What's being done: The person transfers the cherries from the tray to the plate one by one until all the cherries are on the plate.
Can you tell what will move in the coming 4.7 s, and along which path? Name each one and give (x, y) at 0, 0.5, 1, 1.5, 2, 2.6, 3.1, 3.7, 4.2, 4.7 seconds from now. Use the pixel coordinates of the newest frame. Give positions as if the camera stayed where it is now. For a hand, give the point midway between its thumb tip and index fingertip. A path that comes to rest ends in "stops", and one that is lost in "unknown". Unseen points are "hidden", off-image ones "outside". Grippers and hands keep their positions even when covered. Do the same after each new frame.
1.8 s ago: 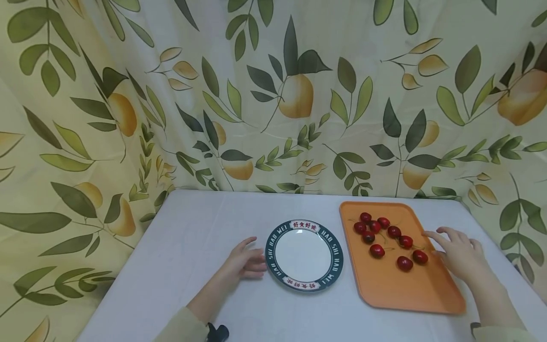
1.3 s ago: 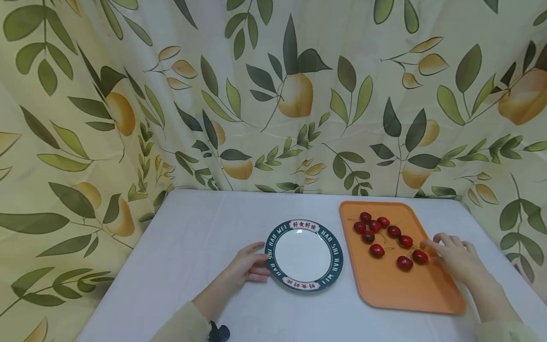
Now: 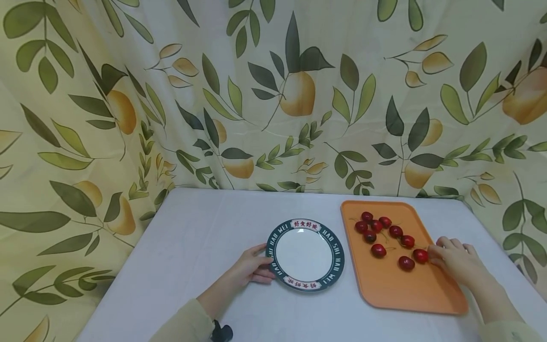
bright red cherry: (421, 256) (414, 243) (392, 232) (368, 227) (344, 220) (319, 220) (305, 225) (293, 228) (289, 231) (288, 233)
right hand: (436, 259) (431, 248) (408, 236) (383, 228) (360, 222) (336, 221) (321, 225) (309, 226) (304, 228) (304, 229)

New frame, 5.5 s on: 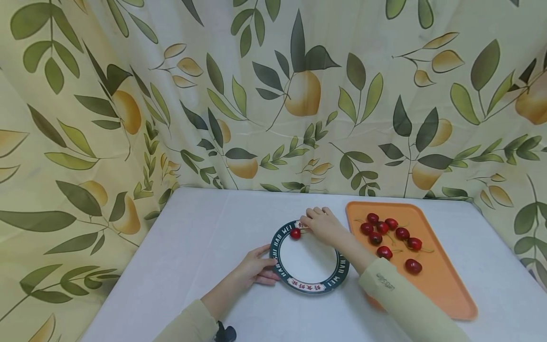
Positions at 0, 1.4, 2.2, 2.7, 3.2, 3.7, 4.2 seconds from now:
right hand: (313, 226) (363, 229) (387, 240) (404, 247) (420, 252) (428, 259) (433, 262)

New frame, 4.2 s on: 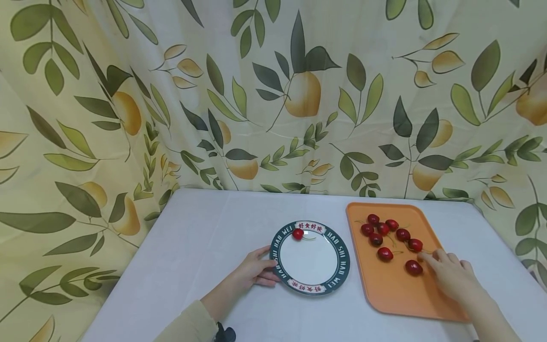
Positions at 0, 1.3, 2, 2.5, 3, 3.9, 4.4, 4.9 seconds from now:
dark red cherry: (414, 268) (406, 257) (380, 243) (354, 234) (330, 232) (295, 236) (291, 241) (289, 243)
right hand: (434, 263) (425, 258) (399, 247) (374, 239) (349, 234) (312, 234) (307, 237) (306, 239)

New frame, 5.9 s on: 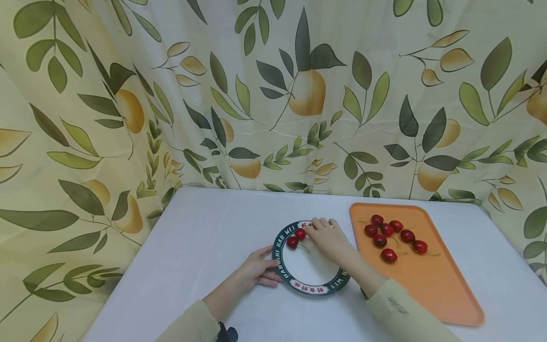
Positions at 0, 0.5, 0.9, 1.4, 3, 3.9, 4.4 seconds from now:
red cherry: (389, 256) (389, 256) (389, 256) (389, 256) (389, 256) (387, 252) (371, 237)
right hand: (317, 236) (335, 234) (352, 232) (373, 233) (405, 250) (406, 246) (391, 240)

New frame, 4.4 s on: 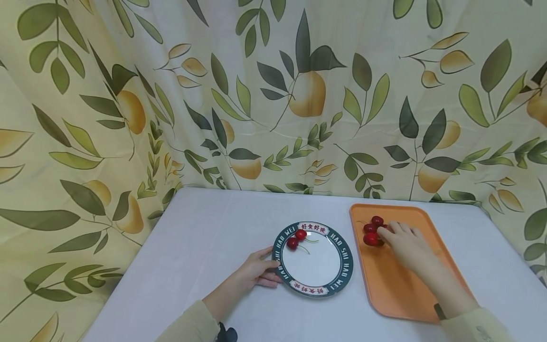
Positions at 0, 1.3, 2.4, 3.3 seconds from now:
red cherry: (371, 238) (317, 237) (308, 245) (309, 245)
right hand: (391, 242) (335, 237) (326, 243) (360, 233)

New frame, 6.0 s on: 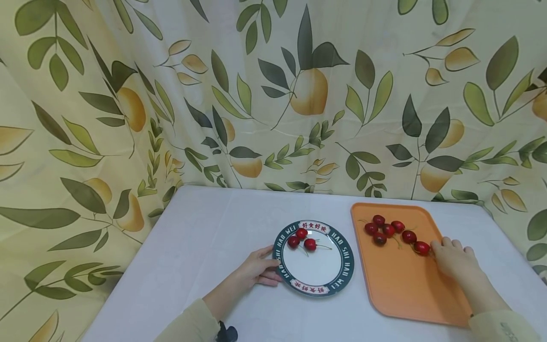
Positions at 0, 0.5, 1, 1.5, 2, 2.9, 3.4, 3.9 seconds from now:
red cherry: hidden (421, 240) (402, 225) (377, 220) (349, 224) (310, 238) (294, 248) (291, 251)

